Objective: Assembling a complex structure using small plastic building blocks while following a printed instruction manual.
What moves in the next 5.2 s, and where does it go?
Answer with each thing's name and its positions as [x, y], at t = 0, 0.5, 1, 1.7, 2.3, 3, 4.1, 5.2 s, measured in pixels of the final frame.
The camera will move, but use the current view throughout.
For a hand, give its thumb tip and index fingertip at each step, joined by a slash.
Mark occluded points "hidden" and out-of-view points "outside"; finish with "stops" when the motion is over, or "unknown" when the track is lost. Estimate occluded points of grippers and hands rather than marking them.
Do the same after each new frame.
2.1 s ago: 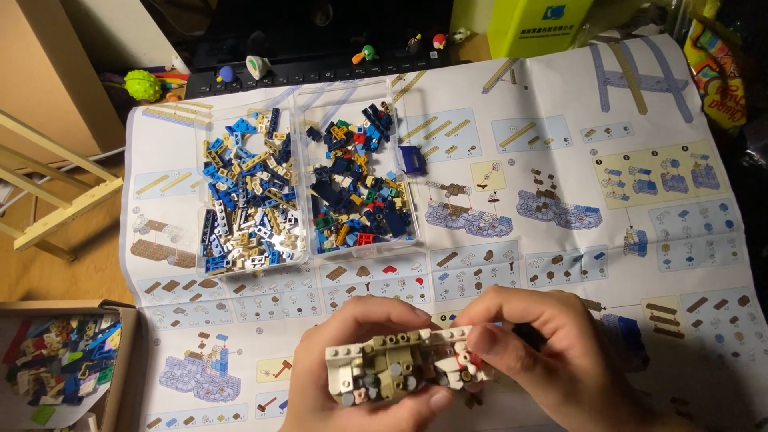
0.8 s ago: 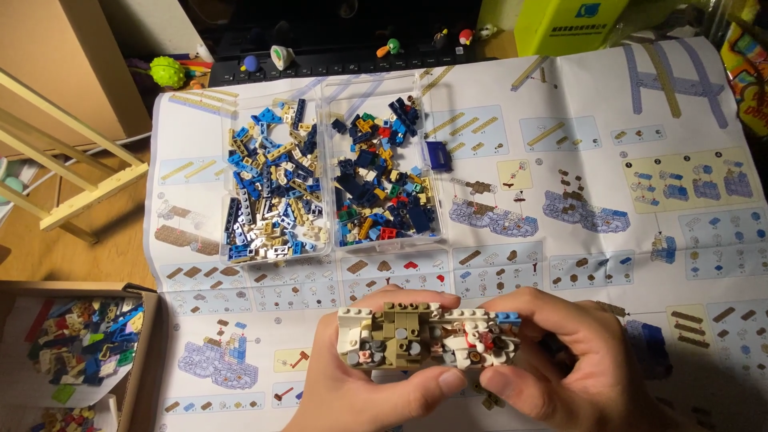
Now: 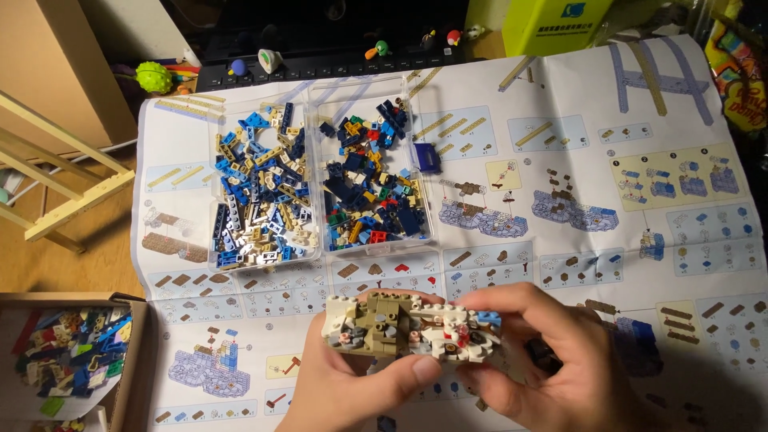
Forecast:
tan and white brick assembly: [412, 328] [420, 333] [424, 339] [424, 347] [426, 347] [421, 343] [424, 350] [405, 345]
black brick separator tool: [544, 355] hidden hidden [565, 363] [565, 362] [560, 360] [560, 365] hidden
left hand: [436, 364]/[435, 309] [446, 364]/[445, 334] [450, 369]/[435, 328] [453, 383]/[451, 329] [457, 386]/[451, 330] [447, 383]/[418, 312] [458, 383]/[458, 329] [440, 361]/[445, 318]
right hand: [468, 371]/[465, 313] [454, 366]/[465, 307] [464, 361]/[465, 318] [473, 385]/[499, 339] [466, 362]/[507, 324] [456, 362]/[496, 339] [461, 376]/[505, 326] [487, 323]/[477, 309]

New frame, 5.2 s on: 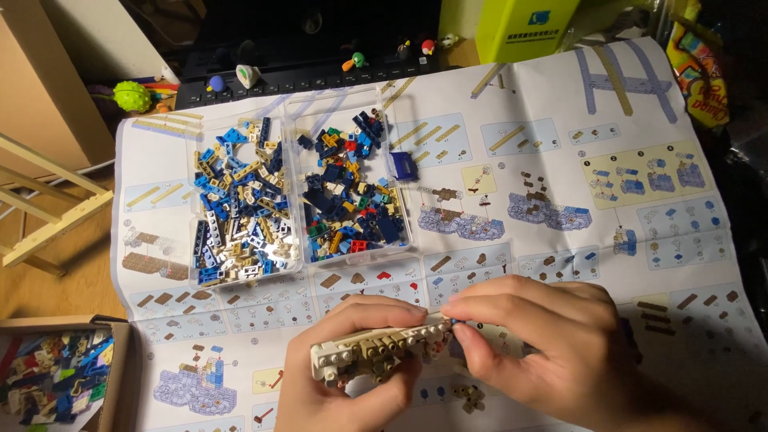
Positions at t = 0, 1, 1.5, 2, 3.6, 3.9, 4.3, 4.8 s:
tan and white brick assembly: [382, 352] [384, 331] [382, 324] stops
left hand: [418, 365]/[421, 323] [417, 346]/[416, 305] [408, 342]/[403, 300] [408, 330]/[407, 290] [408, 342]/[408, 303] stops
right hand: [460, 325]/[450, 312] [483, 309]/[446, 293] [494, 317]/[462, 293] [470, 308]/[439, 291] [482, 323]/[448, 300] [479, 321]/[444, 298] [480, 322]/[446, 294] [481, 321]/[454, 269]

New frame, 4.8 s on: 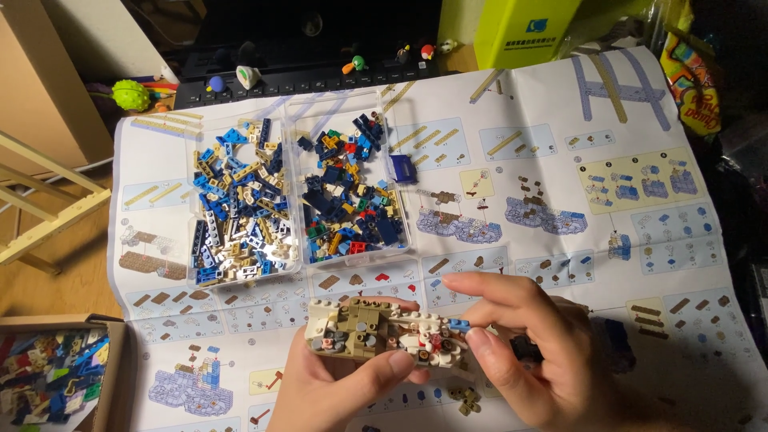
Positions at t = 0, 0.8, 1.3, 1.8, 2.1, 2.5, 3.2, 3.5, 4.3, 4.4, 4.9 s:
right hand: [481, 334]/[453, 279] [473, 337]/[433, 319] [472, 336]/[434, 318] [472, 338]/[435, 319] [472, 337]/[434, 320] [473, 338]/[436, 319] [474, 337]/[449, 326] stops

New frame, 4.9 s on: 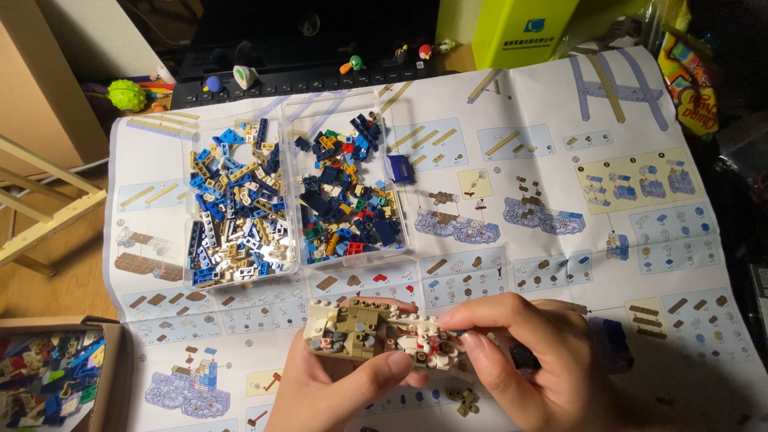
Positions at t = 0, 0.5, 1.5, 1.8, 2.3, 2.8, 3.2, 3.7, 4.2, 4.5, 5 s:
left hand: [411, 354]/[406, 317] [410, 354]/[409, 315] [411, 359]/[411, 315] [412, 357]/[399, 321] [414, 359]/[401, 320] [413, 359]/[406, 322] [420, 368]/[411, 323] stops
right hand: [472, 337]/[445, 324] [472, 335]/[446, 322] [473, 336]/[447, 320] [474, 338]/[447, 307] [477, 342]/[441, 300] [476, 345]/[431, 313] [476, 341]/[438, 306] [476, 342]/[436, 314] stops

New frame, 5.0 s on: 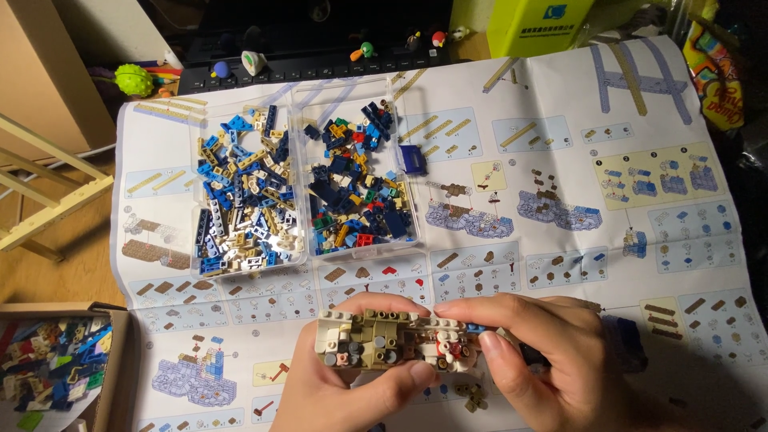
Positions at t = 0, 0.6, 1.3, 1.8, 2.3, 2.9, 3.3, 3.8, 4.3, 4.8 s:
tan and white brick assembly: [396, 340] [397, 340] [399, 342] [399, 342] [396, 323] [418, 318] [423, 314] [442, 322] [439, 319] [416, 300]
black brick separator tool: [532, 354] [533, 355] [534, 356] [535, 356] [528, 349] [493, 354] [500, 345] [510, 343] [521, 340] [533, 337]
left hand: [431, 366]/[421, 319] [434, 367]/[420, 320] [433, 369]/[422, 321] [433, 369]/[425, 321] [430, 352]/[427, 343] [437, 354]/[433, 274] [457, 362]/[438, 285] [463, 374]/[454, 270] [461, 361]/[443, 266] [446, 351]/[413, 250]
right hand: [490, 341]/[446, 312] [491, 342]/[447, 313] [493, 341]/[447, 313] [491, 343]/[448, 314] [486, 336]/[449, 309] [452, 350]/[440, 341] [464, 340]/[448, 324] [461, 337]/[457, 315] [456, 335]/[464, 322] [478, 324]/[470, 323]

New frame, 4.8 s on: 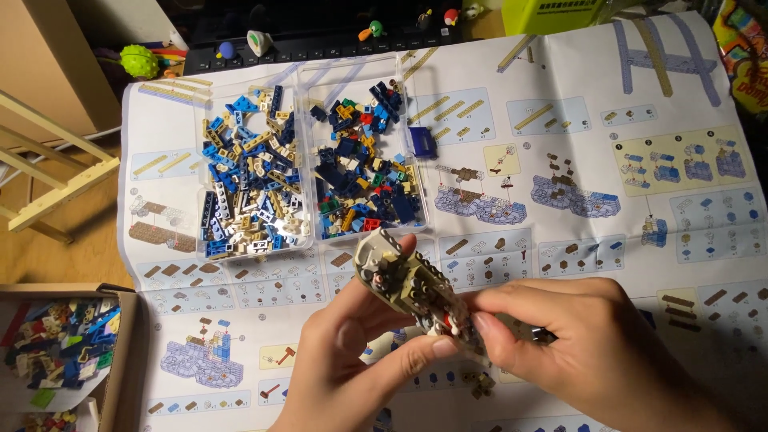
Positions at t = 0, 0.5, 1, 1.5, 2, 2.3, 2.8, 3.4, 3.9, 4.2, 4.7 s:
tan and white brick assembly: [418, 294] [421, 294] [405, 270] [397, 280] [404, 277] [398, 278] [399, 279] [403, 279] [385, 277] [364, 284] [416, 408]
black brick separator tool: [540, 335] [523, 316] [509, 299] [466, 321] [442, 330] [436, 333] [438, 339] [450, 336] [467, 336] [468, 334] [542, 394]
small white brick: hidden hidden hidden hidden hidden hidden hidden [408, 338] [449, 335] [452, 330] [520, 382]
left hand: [448, 348]/[416, 243] [452, 351]/[426, 248] [405, 312]/[424, 253] [370, 331]/[409, 261] [374, 289]/[420, 266] [367, 293]/[407, 267] [369, 294]/[411, 280] [373, 335]/[421, 259] [360, 347]/[412, 261] [364, 318]/[386, 281] outside/[384, 384]
right hand: [482, 320]/[474, 319] [477, 321]/[493, 334] [526, 302]/[496, 294] [460, 334]/[450, 327] [444, 339]/[421, 330] [434, 339]/[398, 315] [438, 349]/[399, 304] [452, 340]/[414, 309] [461, 336]/[430, 317] [472, 341]/[461, 357] [550, 416]/[523, 425]

